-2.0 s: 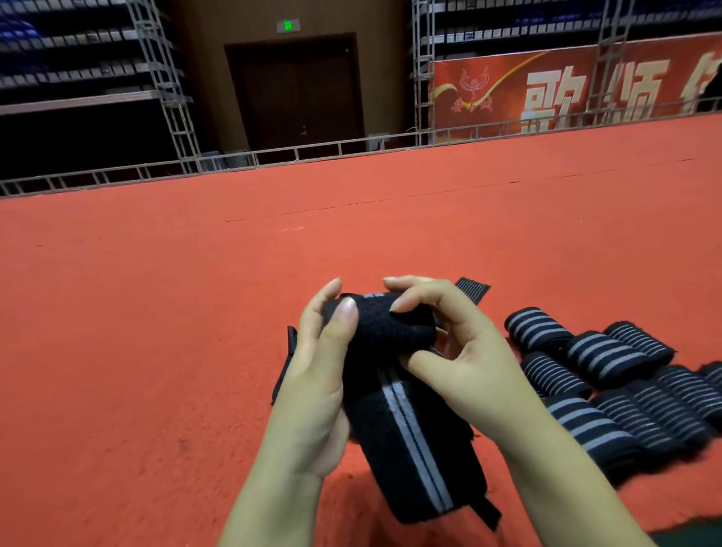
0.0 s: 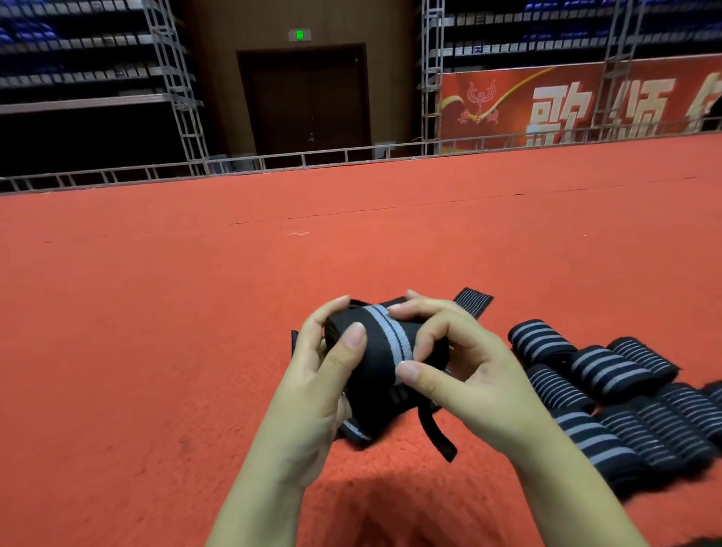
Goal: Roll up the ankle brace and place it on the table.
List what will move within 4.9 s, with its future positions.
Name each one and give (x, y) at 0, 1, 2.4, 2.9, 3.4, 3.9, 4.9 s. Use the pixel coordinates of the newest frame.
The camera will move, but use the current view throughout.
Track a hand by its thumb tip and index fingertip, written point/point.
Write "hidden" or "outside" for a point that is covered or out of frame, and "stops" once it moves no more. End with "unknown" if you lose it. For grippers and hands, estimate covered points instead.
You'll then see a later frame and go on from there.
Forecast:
black ankle brace with a double grey centre stripe: (386, 344) (540, 359) (561, 323) (570, 323) stops
black pinstriped ankle brace: hidden (430, 342) (430, 342) (430, 342) (422, 352) (405, 361) (303, 363)
left hand: (374, 330)/(360, 291) (522, 359)/(511, 328) (545, 334)/(537, 320) (456, 361)/(447, 345) (400, 355)/(388, 340) (405, 379)/(386, 341) (239, 290)/(250, 288)
right hand: (403, 372)/(413, 365) (541, 375)/(552, 334) (560, 319)/(579, 311) (457, 349)/(462, 332) (435, 339)/(436, 328) (434, 377)/(420, 358) (436, 354)/(409, 338)

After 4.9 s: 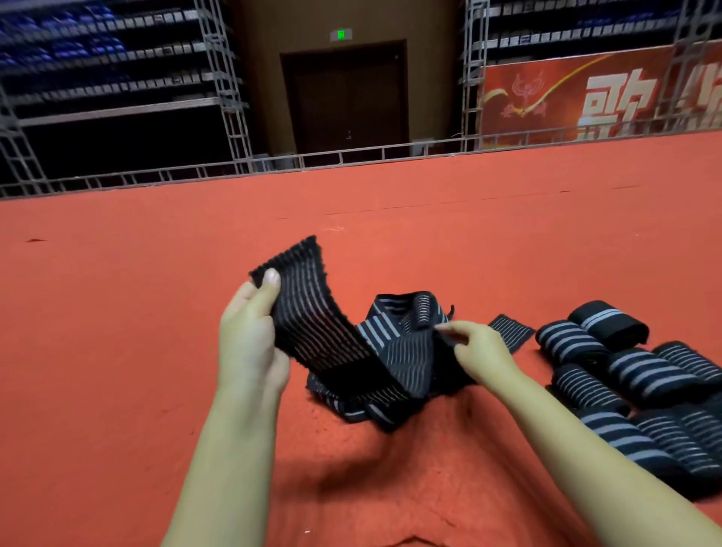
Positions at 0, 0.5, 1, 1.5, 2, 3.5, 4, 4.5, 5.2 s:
black pinstriped ankle brace: (333, 344) (361, 369) (394, 399) (396, 421) (394, 393) (365, 341) (389, 355) (420, 373) (417, 366)
black pinstriped ankle brace: (508, 334) (508, 334) (508, 334) (508, 334) (438, 306) (436, 356) (431, 365) (427, 373) (421, 366)

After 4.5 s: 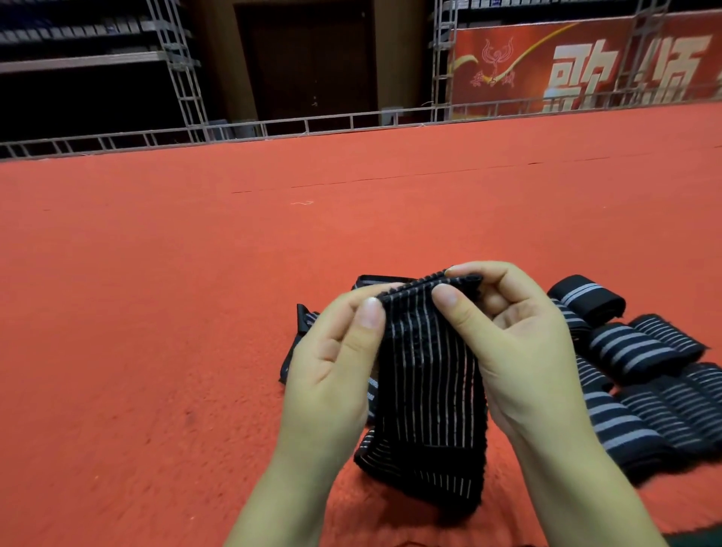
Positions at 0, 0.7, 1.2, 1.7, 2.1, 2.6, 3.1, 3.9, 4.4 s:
black pinstriped ankle brace: (423, 383) (420, 376) (419, 369) (422, 368) (429, 363) (421, 353) (412, 365) (428, 335) (408, 346)
black pinstriped ankle brace: (432, 383) (437, 385) (433, 372) (437, 369) (442, 367) (439, 364) (425, 372) (441, 337) (420, 350)
left hand: (385, 304)/(414, 287) (390, 303)/(398, 300) (368, 290)/(416, 311) (392, 291)/(422, 314) (411, 296)/(419, 300) (401, 286)/(426, 312) (379, 300)/(401, 327) (432, 296)/(422, 301) (403, 279)/(393, 321)
right hand: (438, 297)/(447, 278) (444, 305)/(456, 297) (442, 315)/(443, 295) (472, 295)/(442, 285) (430, 310)/(427, 297) (432, 291)/(426, 274) (433, 309)/(408, 295) (426, 295)/(426, 283) (426, 315)/(416, 295)

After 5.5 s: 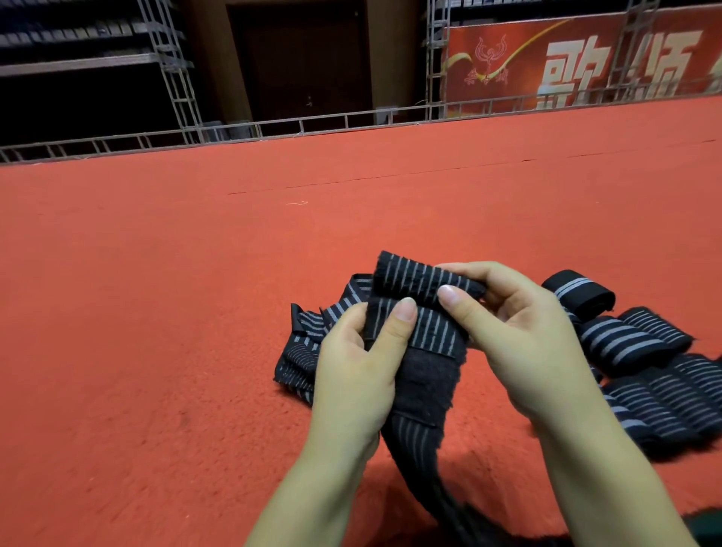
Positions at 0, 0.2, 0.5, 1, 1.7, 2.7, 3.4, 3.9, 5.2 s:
black pinstriped ankle brace: (426, 327) (424, 327) (403, 332) (399, 339) (422, 320) (414, 344) (412, 351) (418, 331) (429, 330)
black pinstriped ankle brace: (429, 327) (426, 327) (405, 332) (401, 339) (425, 320) (416, 344) (414, 351) (420, 331) (431, 330)
left hand: (421, 296)/(421, 306) (403, 306)/(413, 319) (372, 286)/(402, 312) (369, 289)/(387, 315) (395, 314)/(383, 309) (381, 294)/(411, 296) (393, 326)/(391, 278) (405, 299)/(380, 270) (424, 326)/(384, 260)
right hand: (442, 293)/(430, 278) (442, 291)/(438, 280) (424, 309)/(413, 289) (448, 288)/(404, 275) (458, 275)/(442, 280) (422, 322)/(420, 298) (428, 318)/(414, 303) (442, 311)/(434, 280) (451, 301)/(446, 278)

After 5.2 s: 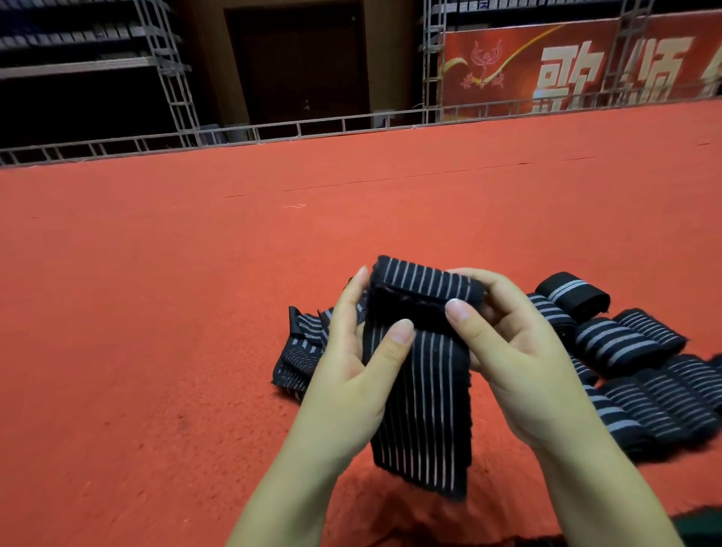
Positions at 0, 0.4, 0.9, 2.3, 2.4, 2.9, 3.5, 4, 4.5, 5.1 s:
black pinstriped ankle brace: (425, 333) (415, 335) (402, 347) (432, 328) (430, 330) (411, 339) (413, 338) (462, 353) (578, 378) (715, 307)
black pinstriped ankle brace: (428, 333) (418, 335) (404, 347) (432, 328) (430, 330) (411, 339) (413, 338) (462, 353) (578, 378) (715, 307)
left hand: (421, 329)/(381, 263) (410, 338)/(373, 270) (388, 310)/(383, 301) (414, 354)/(389, 282) (414, 345)/(388, 280) (390, 313)/(394, 293) (391, 342)/(387, 290) (434, 335)/(443, 315) (540, 368)/(566, 328) (609, 342)/(605, 315)
right hand: (447, 304)/(442, 281) (432, 325)/(431, 292) (437, 325)/(415, 292) (461, 309)/(454, 275) (456, 325)/(451, 282) (426, 355)/(427, 324) (434, 329)/(428, 299) (468, 383)/(472, 333) (592, 410)/(590, 355) (717, 326)/(720, 297)

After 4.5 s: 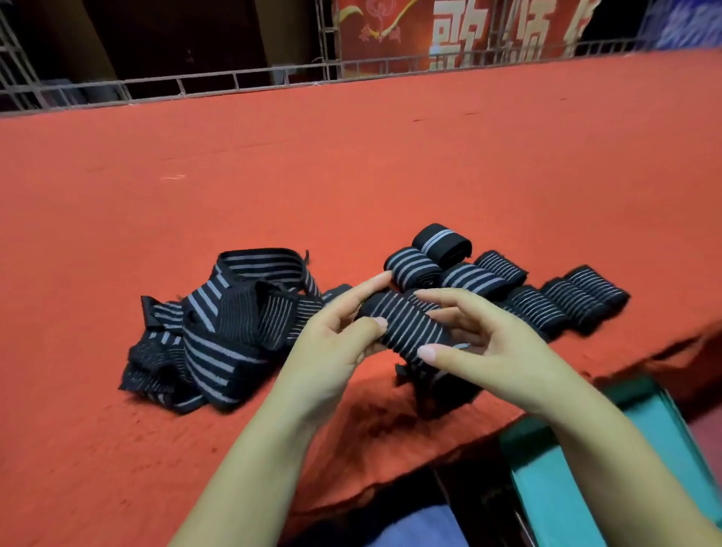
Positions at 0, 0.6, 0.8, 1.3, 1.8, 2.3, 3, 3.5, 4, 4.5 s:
black pinstriped ankle brace: (404, 327) (542, 241) (527, 253) (519, 261) (519, 261) (519, 261) (519, 261) (519, 261) hidden hidden
black pinstriped ankle brace: (404, 327) (542, 241) (527, 253) (519, 261) (519, 261) (519, 261) (519, 261) (519, 261) hidden hidden
black pinstriped ankle brace: (269, 317) (269, 317) (269, 317) (269, 317) (269, 317) (260, 292) (228, 358) (227, 416) (189, 421) (271, 375)
left hand: (381, 322)/(397, 279) (453, 285)/(452, 260) (446, 280)/(445, 261) (412, 282)/(412, 267) (215, 334)/(211, 313) (248, 356)/(228, 311) (175, 311)/(216, 306) (168, 439)/(186, 409) (112, 463)/(154, 391) (209, 441)/(227, 391)
right hand: (420, 355)/(416, 303) (545, 257)/(547, 232) (530, 264)/(538, 240) (497, 253)/(498, 231) (261, 329)/(258, 293) (244, 271)/(246, 264) (200, 373)/(222, 347) (260, 373)/(271, 357) (211, 378)/(214, 381) (257, 352)/(243, 352)

